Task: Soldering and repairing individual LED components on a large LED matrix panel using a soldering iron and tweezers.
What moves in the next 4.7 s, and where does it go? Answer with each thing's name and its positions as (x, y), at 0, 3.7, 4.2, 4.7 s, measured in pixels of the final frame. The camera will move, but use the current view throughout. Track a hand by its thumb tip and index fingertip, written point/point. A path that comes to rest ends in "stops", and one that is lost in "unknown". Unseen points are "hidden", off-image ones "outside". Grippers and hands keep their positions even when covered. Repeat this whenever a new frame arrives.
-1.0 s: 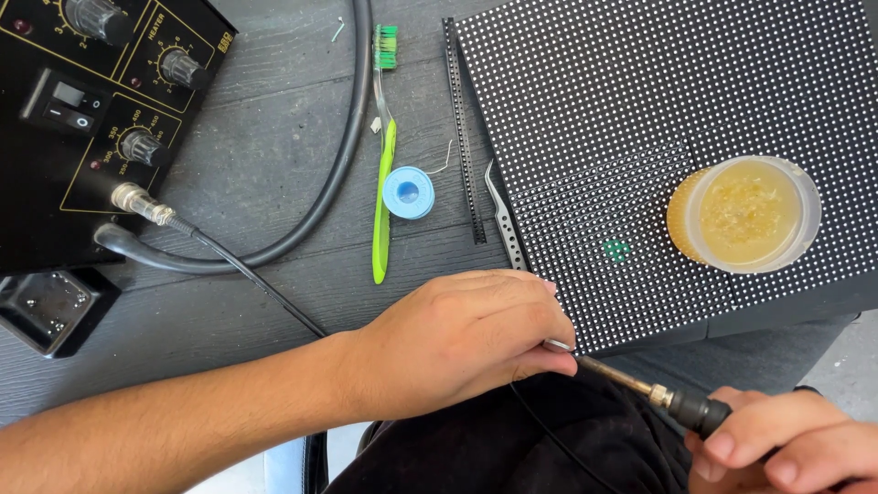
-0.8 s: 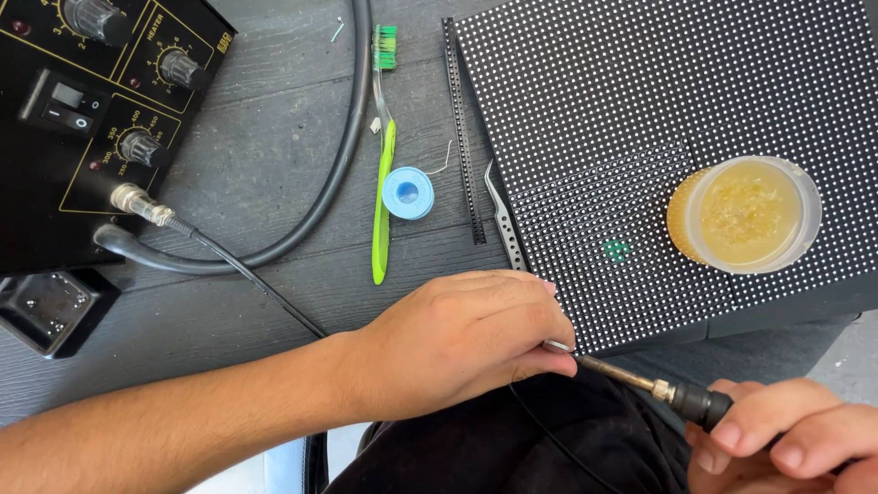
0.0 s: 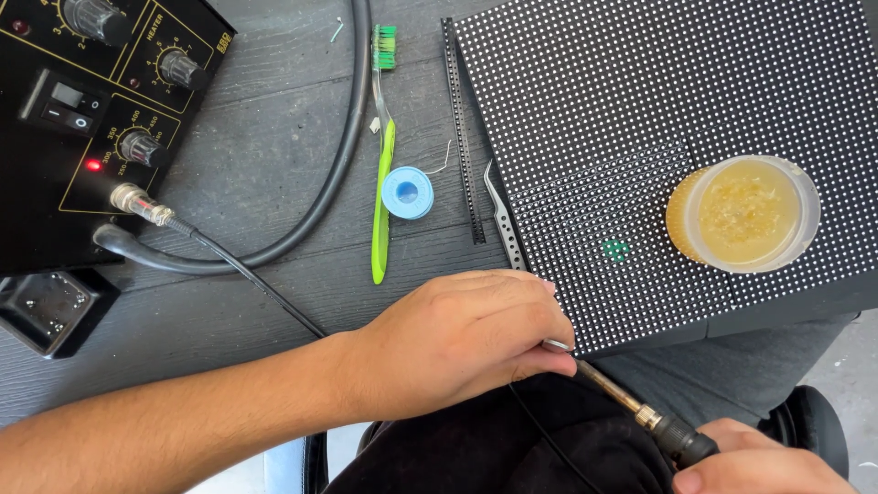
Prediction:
soldering iron: (668, 431) (469, 457) (478, 427) (472, 422)
dark metal tweezers: (556, 346) (672, 380) (624, 333) (615, 325)
left hand: (573, 366)/(556, 350) outside/(377, 472) (439, 471)/(459, 462) (419, 470)/(430, 478)
right hand: outside/(679, 479) (629, 393)/(591, 352) (577, 351)/(569, 332) (568, 345)/(561, 322)

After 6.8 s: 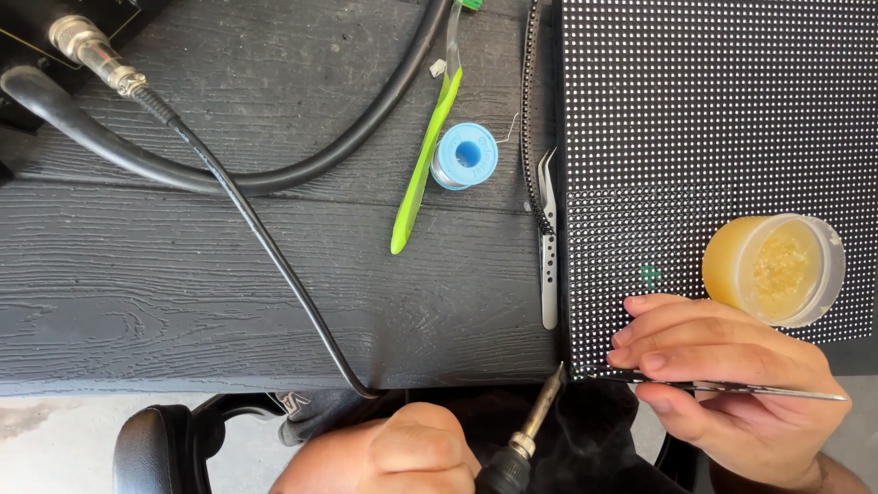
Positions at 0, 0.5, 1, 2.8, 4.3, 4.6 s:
soldering iron: (512, 461) (507, 461) (502, 461) hidden outside outside
dark metal tweezers: (720, 387) (718, 383) (742, 378) hidden (598, 402) (594, 400)
right hand: (642, 395)/(648, 368) (639, 388)/(643, 365) (669, 379)/(667, 357) (697, 325)/(667, 337) (660, 411)/(719, 356) (650, 375)/(691, 332)

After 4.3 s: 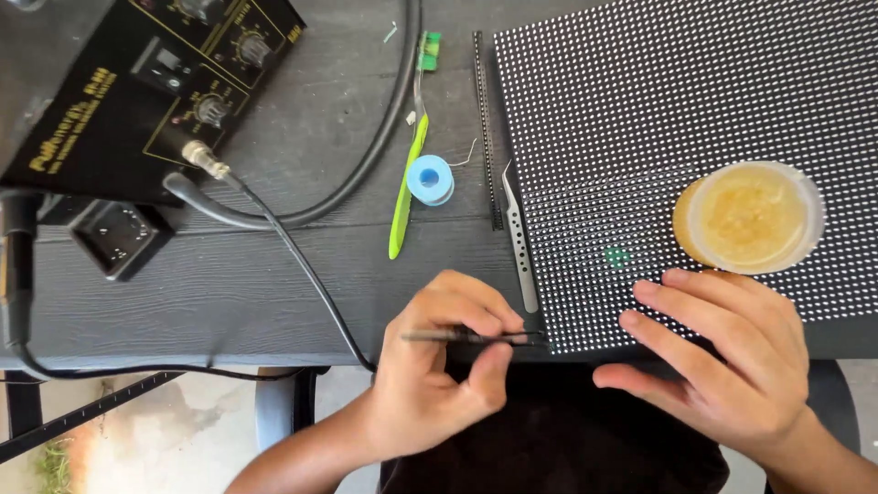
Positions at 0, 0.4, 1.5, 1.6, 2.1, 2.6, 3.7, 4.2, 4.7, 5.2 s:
dark metal tweezers: (466, 336) (479, 340) (505, 344) (525, 349) (541, 349) (540, 361) (528, 389) (601, 345) (618, 343) (636, 338)
left hand: (505, 347)/(491, 332) (514, 341)/(502, 331) (492, 360)/(483, 368) (495, 365)/(507, 363) (506, 366)/(525, 353) (493, 365)/(523, 362) (567, 407)/(580, 378) (593, 374)/(586, 354) (608, 377)/(614, 336) (601, 381)/(628, 333)
right hand: (593, 367)/(630, 316) (584, 338)/(613, 298) (597, 337)/(611, 301) (598, 340)/(610, 303) (602, 339)/(613, 305) (604, 345)/(618, 309) (603, 345)/(619, 304) (601, 341)/(613, 305) (601, 341)/(620, 311) (597, 341)/(635, 327)

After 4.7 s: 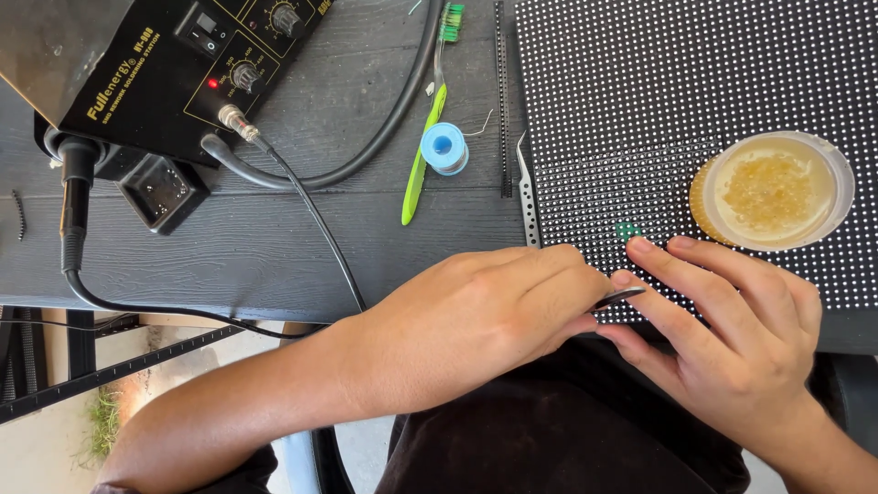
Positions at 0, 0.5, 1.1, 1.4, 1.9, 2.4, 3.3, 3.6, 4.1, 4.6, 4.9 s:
dark metal tweezers: (612, 298) (632, 297) hidden hidden hidden hidden hidden hidden hidden hidden hidden
left hand: (598, 330)/(609, 292) (594, 338)/(625, 292) (596, 319)/(708, 285) (590, 319)/(663, 304) (562, 345)/(610, 314) (555, 336)/(622, 290) (558, 324)/(590, 325) (540, 337)/(567, 316) (557, 343)/(622, 315) (563, 335)/(633, 337) (561, 333)/(633, 333)
right hand: (604, 309)/(627, 281) (601, 309)/(641, 299) (605, 312)/(630, 263) (603, 312)/(634, 276) (609, 313)/(627, 289) (596, 312)/(620, 283) (604, 315)/(610, 275) (601, 313)/(610, 276) (609, 298)/(621, 283) (609, 307)/(613, 280) (614, 305)/(613, 281)

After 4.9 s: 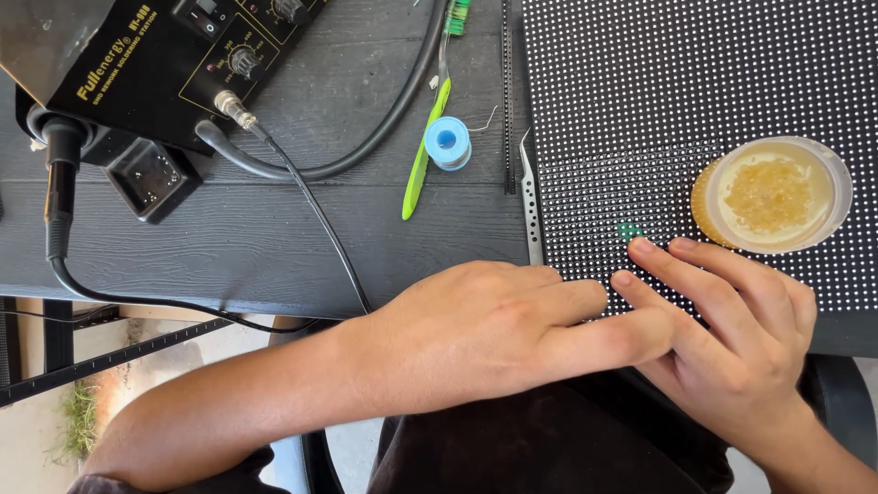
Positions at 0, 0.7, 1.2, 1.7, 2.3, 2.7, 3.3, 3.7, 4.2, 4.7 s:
left hand: (568, 328)/(643, 328) (556, 335)/(584, 302) (558, 336)/(616, 306) (571, 342)/(643, 310) (589, 341)/(644, 329) (554, 341)/(593, 317) (569, 334)/(607, 292) (575, 341)/(635, 325) (550, 341)/(585, 328) (523, 324)/(526, 231)
right hand: (620, 301)/(618, 277) (606, 309)/(617, 274) (610, 304)/(618, 274) (614, 307)/(625, 281) (621, 298)/(622, 277) (610, 309)/(617, 271) (605, 312)/(621, 277) (615, 305)/(622, 281) (605, 313)/(617, 277) (608, 326)/(622, 287)

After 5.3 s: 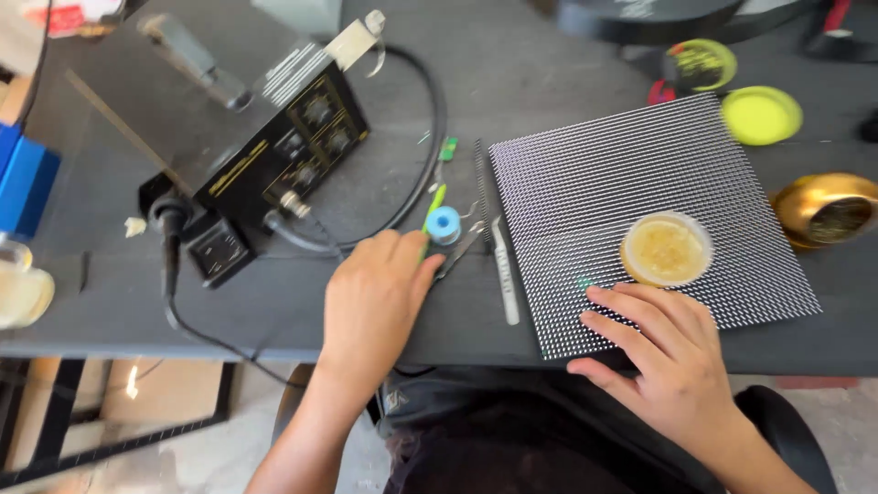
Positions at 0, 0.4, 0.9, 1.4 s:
green toothbrush: (435, 206) (428, 202) (467, 201) (502, 169)
plastic jar of yellow flux: (667, 250) (667, 250) (688, 251) (800, 95)
large LED matrix panel: (638, 226) (685, 240) (692, 249) (692, 249)
left hand: (437, 266)/(420, 255) (406, 251)/(406, 214) (435, 221)/(443, 206) (473, 190)/(479, 176)
right hand: (568, 358)/(586, 321) (645, 383)/(676, 348) (730, 292)/(812, 217) (841, 105)/outside

